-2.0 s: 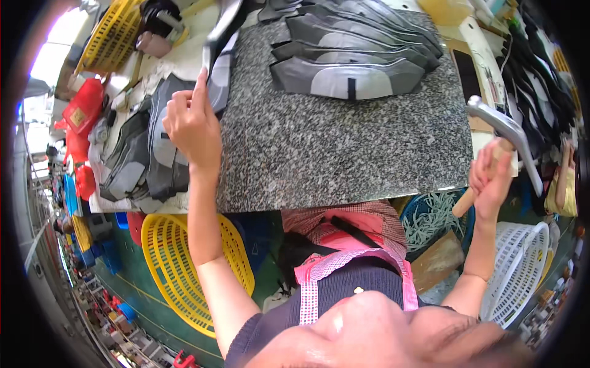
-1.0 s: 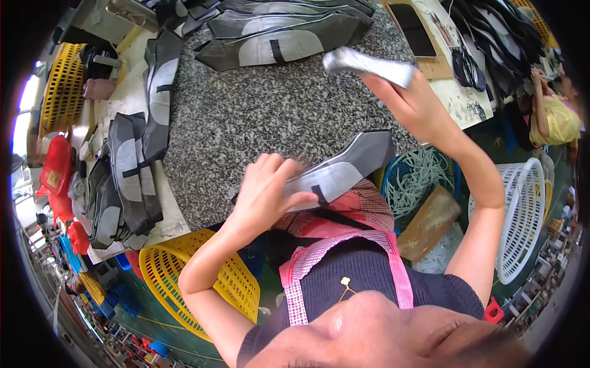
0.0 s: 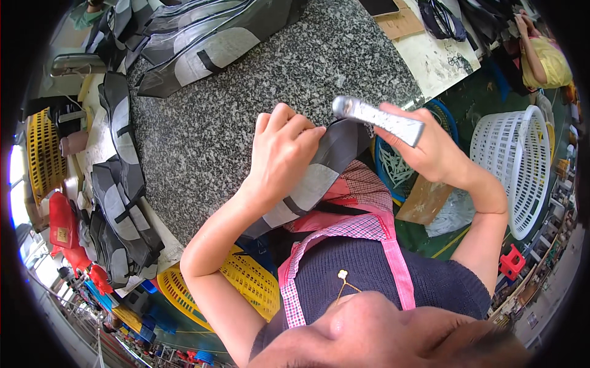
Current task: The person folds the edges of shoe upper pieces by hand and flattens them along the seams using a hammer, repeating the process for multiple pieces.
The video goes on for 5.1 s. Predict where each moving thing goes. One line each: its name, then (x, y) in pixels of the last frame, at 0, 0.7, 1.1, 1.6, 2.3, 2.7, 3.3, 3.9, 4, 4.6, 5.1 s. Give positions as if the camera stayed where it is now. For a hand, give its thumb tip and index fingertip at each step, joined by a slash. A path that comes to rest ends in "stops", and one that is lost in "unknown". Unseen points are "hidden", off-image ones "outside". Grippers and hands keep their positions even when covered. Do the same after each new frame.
metal hammer with wooden handle: (381, 121) (369, 127) (375, 139) (367, 133) (363, 141) (357, 148) (372, 113) (371, 131) (381, 119) (372, 121) (394, 105)
gray and black shoe upper piece: (295, 195) (299, 201) (308, 201) (312, 205) (319, 201) (316, 201) (330, 166) (338, 164) (339, 167) (335, 168) (341, 155)
left hand: (316, 141)/(321, 131) (319, 151)/(315, 141) (317, 160)/(319, 141) (318, 160)/(316, 151) (318, 172)/(317, 165) (312, 181)/(312, 172) (326, 133)/(322, 127) (324, 167)/(324, 138) (324, 167)/(323, 138) (320, 163)/(317, 154) (320, 156)/(324, 144)
right hand: (379, 133)/(376, 124) (375, 138)/(376, 131) (377, 151)/(363, 128) (370, 145)/(355, 119) (365, 156)/(367, 143) (368, 160)/(366, 147) (370, 123)/(367, 116) (382, 135)/(382, 126) (381, 132)/(379, 121) (367, 137)/(361, 121) (385, 121)/(381, 110)

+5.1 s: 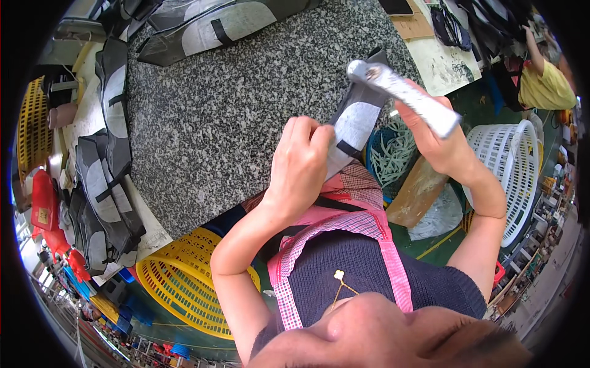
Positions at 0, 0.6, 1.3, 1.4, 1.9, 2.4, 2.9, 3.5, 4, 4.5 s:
metal hammer with wooden handle: (406, 98) (397, 100) (363, 146) (349, 155) (361, 141) (369, 139) (364, 136) (338, 148) (340, 157) (328, 157)
gray and black shoe upper piece: (345, 144) (348, 131) (343, 139) (347, 138) (345, 141) (348, 129) stops
left hand: (323, 143)/(329, 130) (322, 141)/(322, 129) (309, 166)/(311, 148) (303, 164)/(304, 150) (298, 173)/(298, 159) (306, 162)/(306, 146) (295, 165)/(294, 152) (286, 168)/(284, 157) (285, 169)/(280, 161) (284, 180)/(281, 163)
right hand: (395, 112)/(391, 101) (387, 111)/(378, 103) (361, 155)/(364, 143) (358, 155)/(362, 146) (359, 156)/(364, 143) (375, 145)/(368, 127) (360, 152)/(363, 137) (343, 160)/(350, 149) (343, 170)/(346, 154) (330, 172)/(336, 157)

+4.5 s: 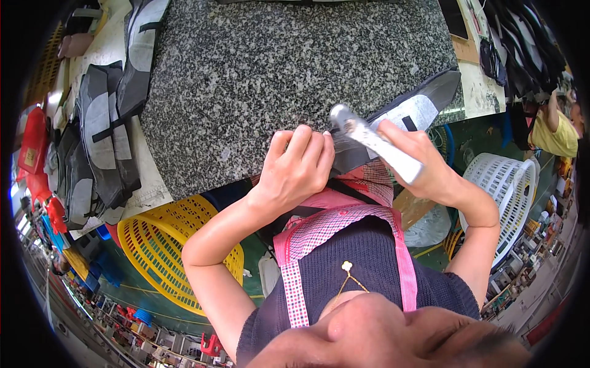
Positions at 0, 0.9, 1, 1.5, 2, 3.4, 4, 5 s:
metal hammer with wooden handle: (377, 144) (509, 95) (493, 86) outside outside (412, 134) (402, 134) (401, 123)
gray and black shoe upper piece: (404, 120) outside outside (139, 27) stops
gray and black shoe upper piece: outside outside outside outside (325, 148) (323, 160) (323, 169) (327, 174)
left hand: (321, 156)/(324, 138) (153, 58)/(143, 29) (126, 72)/(122, 48) outside (331, 173)/(321, 127) (360, 117)/(365, 109) (358, 126)/(362, 114) (343, 142)/(350, 133)
right hand: (376, 159)/(385, 145) (520, 106)/(491, 113) (503, 91)/(478, 102) outside (413, 11)/(404, 21) (420, 142)/(422, 135) (408, 140)/(410, 131) (405, 137)/(410, 129)

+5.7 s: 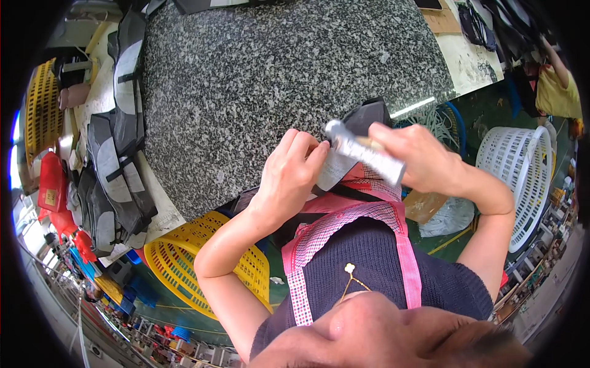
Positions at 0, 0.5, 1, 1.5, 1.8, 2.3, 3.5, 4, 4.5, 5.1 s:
metal hammer with wooden handle: (366, 152) (398, 96) (417, 106) (379, 110) (376, 132) (380, 134) (394, 103) (382, 100) (365, 141) (361, 120)
gray and black shoe upper piece: (317, 182) (340, 140) (346, 144) (336, 149) (339, 150) (336, 155) (372, 102) (367, 108) (366, 106) (360, 110)
left hand: (317, 162)/(326, 144) (335, 123)/(330, 112) (332, 137)/(335, 116) (324, 143)/(322, 132) (321, 158)/(324, 134) (317, 165)/(313, 157) (332, 135)/(339, 117) (322, 140)/(323, 122) (313, 147)/(314, 132) (302, 155)/(298, 147)
right hand: (379, 147)/(386, 138) (397, 109)/(395, 98) (404, 121)/(407, 111) (385, 124)/(389, 118) (386, 141)/(369, 118) (372, 154)/(373, 135) (390, 112)/(389, 104) (381, 125)/(383, 114) (371, 148)/(373, 136) (361, 140)/(347, 119)

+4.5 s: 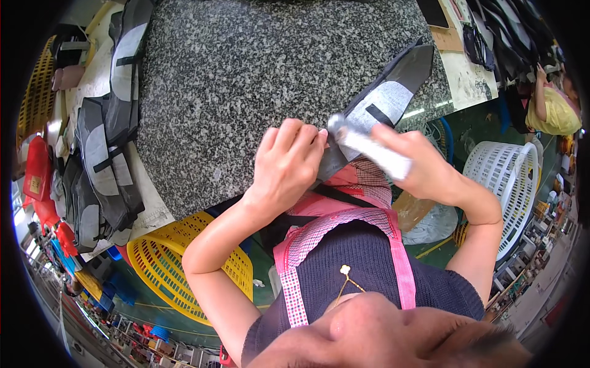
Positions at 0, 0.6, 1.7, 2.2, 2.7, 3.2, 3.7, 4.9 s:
metal hammer with wooden handle: (371, 147) (370, 125) (364, 151) (343, 143) (476, 88) outside outside (410, 120)
gray and black shoe upper piece: (374, 113) (366, 117) (368, 116) (371, 110) (323, 45) (135, 30) stops
gray and black shoe upper piece: outside outside outside outside outside outside outside (311, 166)
left hand: (317, 149)/(321, 133) (306, 156)/(303, 147) (301, 164)/(299, 151) (336, 178)/(338, 156) (232, 106)/(229, 78) (242, 14)/outside (325, 4)/outside (352, 114)/(353, 104)
right hand: (376, 154)/(378, 143) (368, 145)/(357, 124) (353, 160)/(358, 146) (352, 162)/(355, 144) (482, 92)/(457, 107) (419, 5)/(399, 14) outside (415, 131)/(417, 131)

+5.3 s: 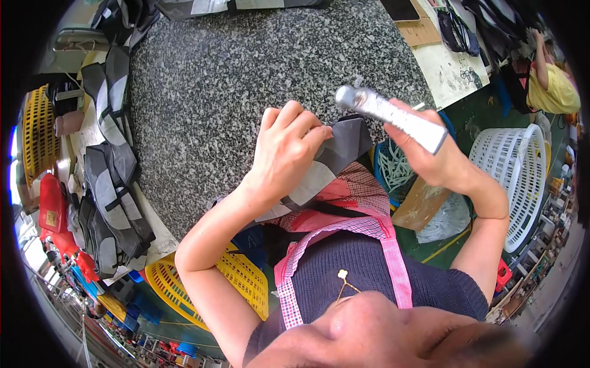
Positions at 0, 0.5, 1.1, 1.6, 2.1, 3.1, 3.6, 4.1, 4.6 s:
metal hammer with wooden handle: (393, 117) (367, 137) (357, 149) (352, 154) (383, 115) (367, 124) (361, 131) (331, 163) (330, 154)
gray and black shoe upper piece: (290, 193) (291, 196) (289, 202) (292, 206) (316, 172) (321, 165) stops
left hand: (324, 139)/(324, 133) (316, 155)/(319, 141) (304, 161)/(303, 155) (295, 183)/(297, 174) (315, 144)/(319, 136) (304, 161)/(307, 143) (298, 173)/(297, 156) (283, 180)/(285, 165) (278, 188)/(277, 178)
right hand: (382, 134)/(383, 130) (375, 148)/(366, 128) (363, 159)/(364, 146) (363, 166)/(359, 153) (371, 137)/(373, 128) (368, 141)/(369, 128) (348, 154)/(345, 144) (345, 167)/(340, 156) (331, 166)/(323, 156)

